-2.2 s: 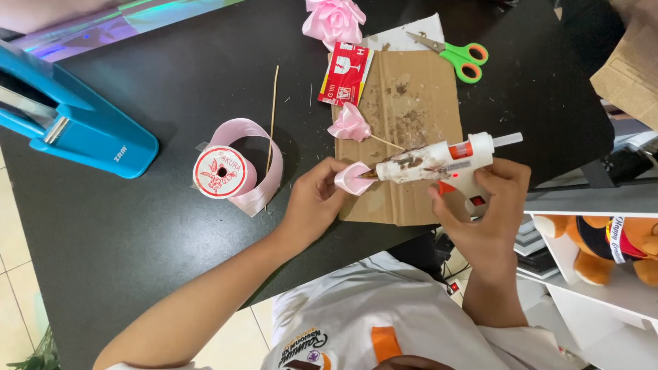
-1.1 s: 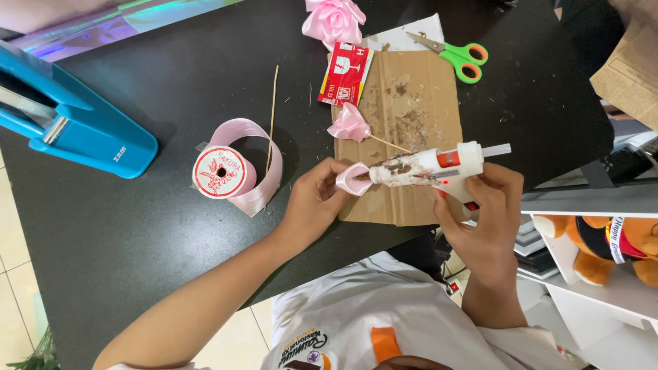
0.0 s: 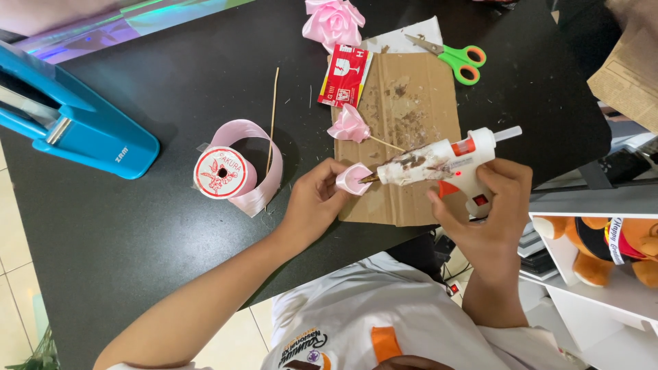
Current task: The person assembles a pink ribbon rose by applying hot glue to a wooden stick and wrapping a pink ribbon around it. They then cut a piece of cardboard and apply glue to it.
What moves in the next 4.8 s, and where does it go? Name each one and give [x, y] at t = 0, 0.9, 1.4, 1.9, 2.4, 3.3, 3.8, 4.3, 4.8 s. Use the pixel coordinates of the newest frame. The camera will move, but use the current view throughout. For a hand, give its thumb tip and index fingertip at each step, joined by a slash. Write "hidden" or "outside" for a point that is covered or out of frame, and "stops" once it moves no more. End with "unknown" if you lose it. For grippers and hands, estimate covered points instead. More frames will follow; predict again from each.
white hot glue gun: [452, 162] [477, 103] [460, 109] stops
folded pink ribbon petal: [355, 179] [356, 180] [356, 181] [356, 183] [362, 189] stops
right hand: [427, 188]/[478, 172] [467, 133]/[492, 114] [444, 137]/[482, 115] [380, 195]/[380, 183] [377, 188]/[375, 179] [378, 179]/[378, 181] stops

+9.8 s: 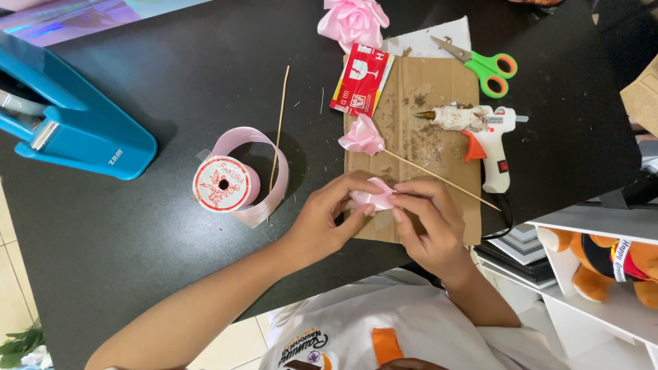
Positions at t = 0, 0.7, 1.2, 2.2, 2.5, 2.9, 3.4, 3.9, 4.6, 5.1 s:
folded pink ribbon petal: [374, 195] [378, 203] [376, 213] [376, 214] [374, 215] [374, 215] [373, 214] [371, 215] [357, 190] [350, 190]
small pink ribbon rose on a wooden stick: [362, 137] [362, 137] [362, 137] [362, 137] [362, 137] [362, 137] [362, 137] [362, 137] [362, 137] [407, 183]
left hand: [372, 206]/[382, 188] [359, 205]/[375, 186] [370, 215]/[381, 205] [369, 213]/[381, 202] [370, 212]/[379, 209] [369, 213]/[377, 209] [367, 208]/[377, 208] [366, 207]/[376, 208] [354, 186]/[361, 184] [352, 192]/[352, 183]
right hand: [396, 204]/[391, 198] [394, 203]/[395, 205] [394, 214]/[394, 214] [392, 210]/[393, 214] [392, 213]/[393, 216] [391, 213]/[391, 217] [388, 215]/[387, 214] [385, 217]/[388, 210] [425, 177]/[429, 172] [445, 213]/[446, 210]

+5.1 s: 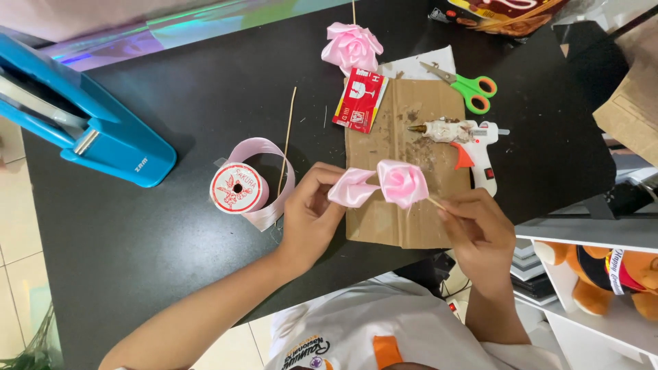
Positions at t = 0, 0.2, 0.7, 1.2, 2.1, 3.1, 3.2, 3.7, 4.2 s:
folded pink ribbon petal: [352, 188] [362, 203] [368, 221] [370, 229] [378, 235] [377, 235] [377, 236] [377, 238] [369, 232]
small pink ribbon rose on a wooden stick: [402, 183] [405, 206] [402, 220] [403, 228] [405, 236] [406, 237] [407, 238] [405, 243] [396, 236]
left hand: [354, 190]/[353, 182] [365, 205]/[367, 197] [379, 225]/[379, 211] [384, 238]/[382, 228] [391, 240]/[394, 226] [398, 256]/[395, 226] [398, 257]/[396, 225] [395, 253]/[399, 224] [386, 248]/[410, 207]
right hand: [438, 212]/[439, 209] [432, 220]/[433, 217] [428, 225]/[433, 223] [433, 236]/[435, 234] [433, 251]/[441, 243] [442, 244]/[443, 241] [442, 245]/[441, 239] [436, 252]/[436, 244] [431, 246]/[431, 239]

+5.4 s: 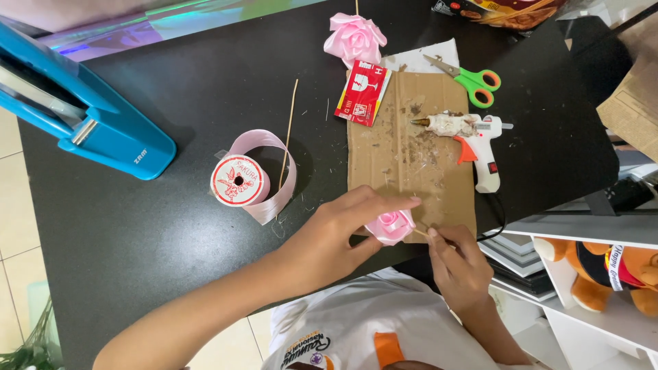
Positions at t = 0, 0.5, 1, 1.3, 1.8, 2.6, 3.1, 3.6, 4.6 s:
white hot glue gun: [470, 133] [470, 133] [470, 133] [470, 133] [470, 133] [470, 133] [470, 133] [471, 131] [472, 189]
folded pink ribbon petal: [371, 227] [367, 211] [362, 208] [361, 208] [358, 194] [357, 182] [364, 189] [359, 188] [362, 200]
small pink ribbon rose on a wooden stick: [394, 224] [389, 208] [388, 209] [387, 210] [387, 193] [400, 152] [367, 165] stops
left hand: [389, 238]/[417, 204] [372, 226]/[409, 190] [383, 223]/[406, 192] [380, 225]/[406, 194] [370, 217]/[395, 171] [366, 198]/[374, 173] [372, 198]/[379, 188] [357, 191]/[360, 190] [355, 195]/[360, 182]
right hand: [434, 238]/[431, 233] [431, 233]/[430, 231] [430, 235]/[430, 233] [430, 232]/[430, 232] [426, 230]/[427, 229] [442, 201]/[447, 204] [461, 169]/[493, 143] [457, 163]/[493, 145] [452, 210]/[496, 204]

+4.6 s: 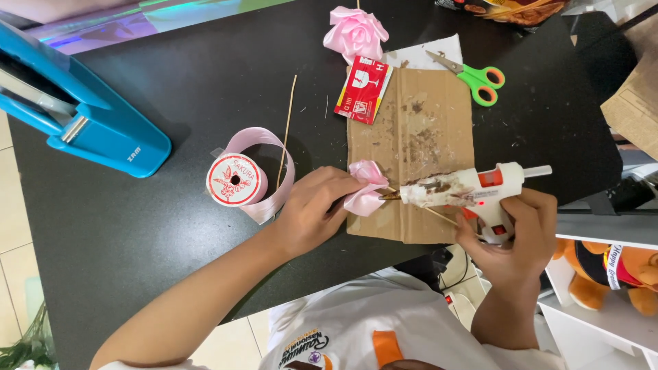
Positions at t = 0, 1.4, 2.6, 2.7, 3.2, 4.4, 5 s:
white hot glue gun: [478, 191] [487, 195] [506, 182] [509, 160] [484, 143] stops
folded pink ribbon petal: [364, 200] [366, 202] [368, 197] [366, 196] [349, 179] [376, 222] [375, 227]
small pink ribbon rose on a wooden stick: [366, 173] [366, 173] [366, 173] [366, 173] [366, 173] [428, 234] [410, 242]
left hand: [357, 195]/[362, 182] [359, 194]/[364, 185] [363, 198]/[363, 174] [361, 193]/[361, 172] [346, 184]/[329, 156] [368, 215]/[360, 197] [377, 221]/[382, 201]
right hand: [455, 211]/[501, 205] [468, 213]/[510, 213] [476, 203]/[523, 196] [487, 193]/[525, 177] [446, 212]/[464, 182] [441, 242]/[445, 237] [437, 241]/[440, 238]

